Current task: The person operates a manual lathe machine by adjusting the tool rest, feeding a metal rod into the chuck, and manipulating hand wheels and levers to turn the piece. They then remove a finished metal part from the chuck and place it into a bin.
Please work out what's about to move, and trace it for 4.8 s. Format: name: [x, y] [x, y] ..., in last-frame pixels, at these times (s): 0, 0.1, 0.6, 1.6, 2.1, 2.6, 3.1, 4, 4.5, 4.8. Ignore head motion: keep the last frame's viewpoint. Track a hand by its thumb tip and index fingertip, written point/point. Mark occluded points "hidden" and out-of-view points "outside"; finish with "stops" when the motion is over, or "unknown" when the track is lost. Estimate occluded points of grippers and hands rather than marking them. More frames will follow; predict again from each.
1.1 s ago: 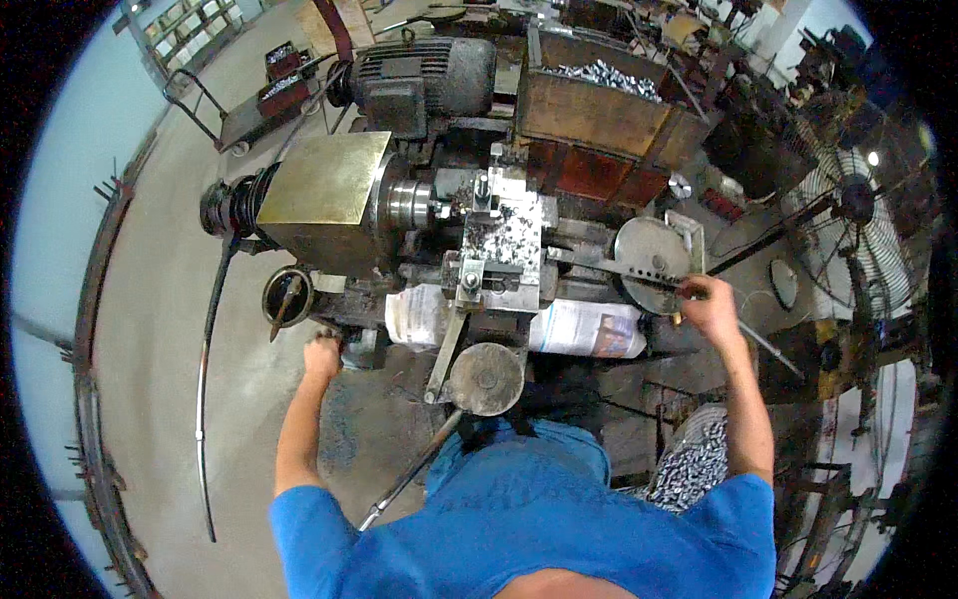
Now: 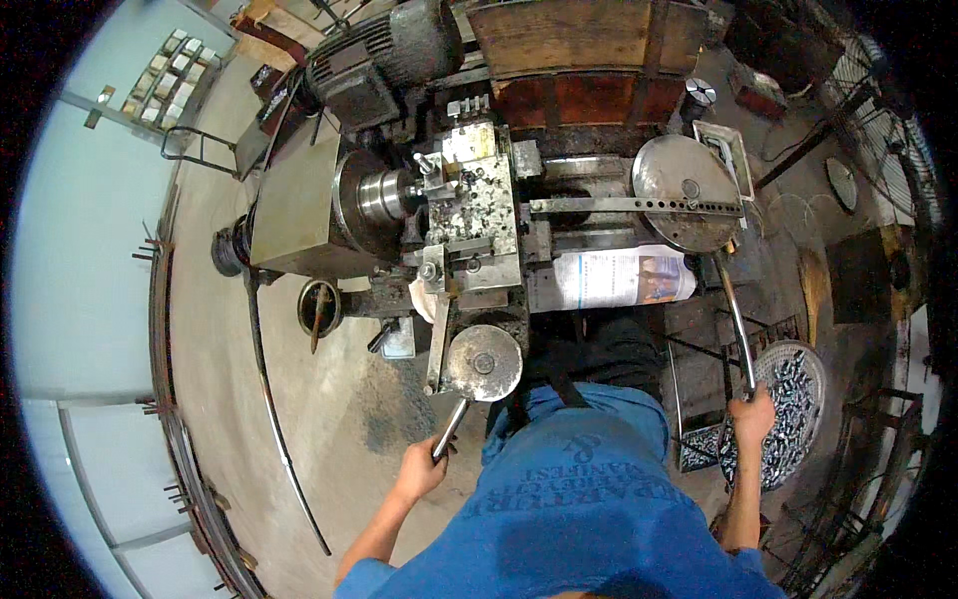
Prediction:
long curved collet lever: [269, 404] [269, 404] [269, 404] [269, 404] [263, 385] [280, 391] [272, 358] [284, 399] [280, 448] [280, 448]
chrome cross-slide lever with small disc: [449, 427] [448, 428] [427, 465] stops
carriage feed lever with large disc: [737, 322] [734, 323] [797, 258] [812, 279] stops
small shiny metal part: [414, 190] [414, 190] [414, 190] [414, 190] [395, 191] [422, 163] hidden hidden hidden hidden
small shiny metal part: hidden hidden hidden hidden hidden hidden hidden [774, 361] [441, 344] [412, 332]
left hand: [442, 457]/[450, 444] [440, 456]/[448, 445] [433, 427]/[440, 415] [383, 344]/[372, 339] [274, 402]/[276, 410] [308, 409]/[303, 409] [296, 397]/[297, 399] [302, 415]/[287, 407] [432, 324]/[473, 337] [429, 319]/[436, 330]
right hand: [739, 401]/[754, 392] [736, 402]/[752, 390] [809, 274]/[829, 256] [652, 244]/[646, 207] [412, 229]/[408, 216] [424, 186]/[431, 165] [694, 162]/[695, 113] [763, 368]/[769, 362] [500, 381]/[457, 355] [468, 380]/[443, 346]

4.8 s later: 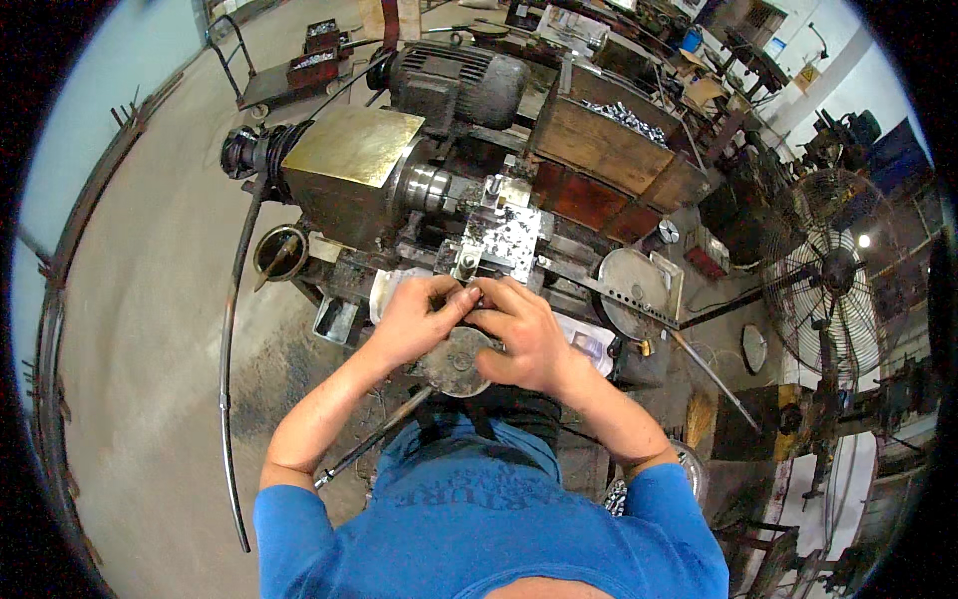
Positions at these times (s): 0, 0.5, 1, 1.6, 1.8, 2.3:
long curved collet lever: [226, 367] [226, 367] [226, 332] [181, 318] stops
steel tool rest carriage: [500, 240] [500, 240] [500, 240] [500, 240] [500, 240] [480, 247]
small shiny metal part: [469, 294] [448, 193] [446, 186] [457, 191] stops
left hand: [475, 293]/[460, 308] [211, 321]/[209, 299] [223, 373]/[217, 368] [236, 323]/[229, 316] [329, 335]/[320, 324] [305, 351]/[304, 337]
right hand: [485, 354]/[475, 318] [460, 215]/[463, 208] [446, 199]/[459, 196] [528, 234]/[527, 223] [628, 293]/[626, 284] [707, 394]/[721, 382]

